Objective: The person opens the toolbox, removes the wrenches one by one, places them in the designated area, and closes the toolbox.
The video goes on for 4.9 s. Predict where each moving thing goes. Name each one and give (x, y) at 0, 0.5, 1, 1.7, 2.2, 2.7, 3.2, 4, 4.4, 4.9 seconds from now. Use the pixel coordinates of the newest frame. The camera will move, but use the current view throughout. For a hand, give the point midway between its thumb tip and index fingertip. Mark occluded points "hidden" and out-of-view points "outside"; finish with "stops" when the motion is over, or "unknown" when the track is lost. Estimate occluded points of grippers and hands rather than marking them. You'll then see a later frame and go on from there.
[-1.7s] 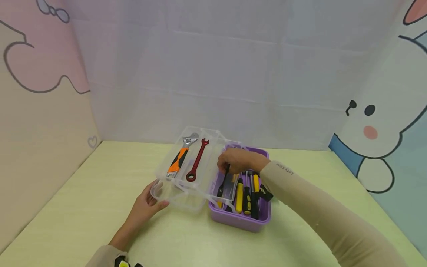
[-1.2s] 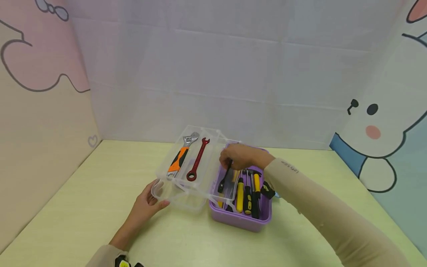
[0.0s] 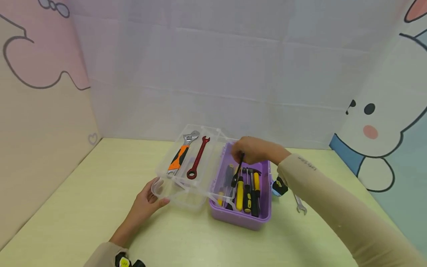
black combination wrench: (240, 165) (249, 165) (255, 166) (266, 168) (275, 173) (282, 176) (292, 181) (302, 188) (310, 191) (312, 190)
right hand: (242, 160) (251, 160) (257, 162) (268, 164) (276, 169) (283, 176) (293, 183) (303, 192) (306, 192) (307, 189)

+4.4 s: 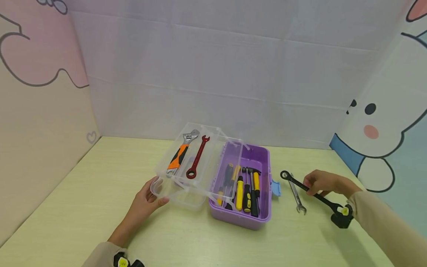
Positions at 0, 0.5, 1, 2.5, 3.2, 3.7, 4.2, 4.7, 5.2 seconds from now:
right hand: (306, 193) (307, 190) (309, 190) (308, 194) (310, 195) (311, 195) (311, 190) (302, 181) (289, 173)

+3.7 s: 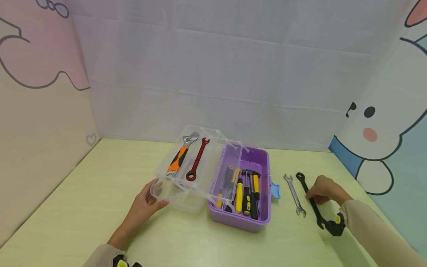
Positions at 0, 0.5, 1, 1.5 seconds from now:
right hand: (310, 197) (310, 192) (301, 183) (288, 175)

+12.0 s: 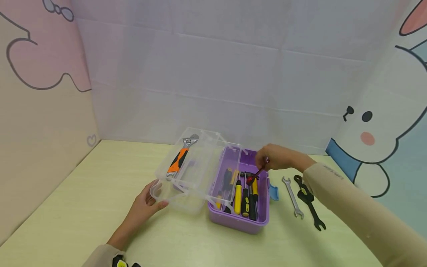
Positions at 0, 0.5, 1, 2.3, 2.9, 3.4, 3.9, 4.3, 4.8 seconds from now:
red combination wrench: (261, 169) (271, 172) (280, 178) (306, 186) (316, 195) (323, 199) (323, 202) stops
right hand: (261, 171) (270, 174) (280, 180) (302, 187) (309, 193) (318, 197) (319, 200) (318, 200) (316, 202)

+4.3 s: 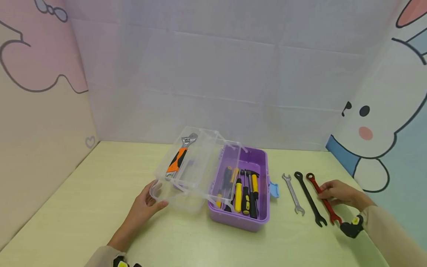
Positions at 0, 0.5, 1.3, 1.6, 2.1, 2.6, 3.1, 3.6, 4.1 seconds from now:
right hand: (318, 196) (316, 198) (318, 197) (319, 195) (314, 183) (306, 173) (298, 169) (291, 164) (278, 158)

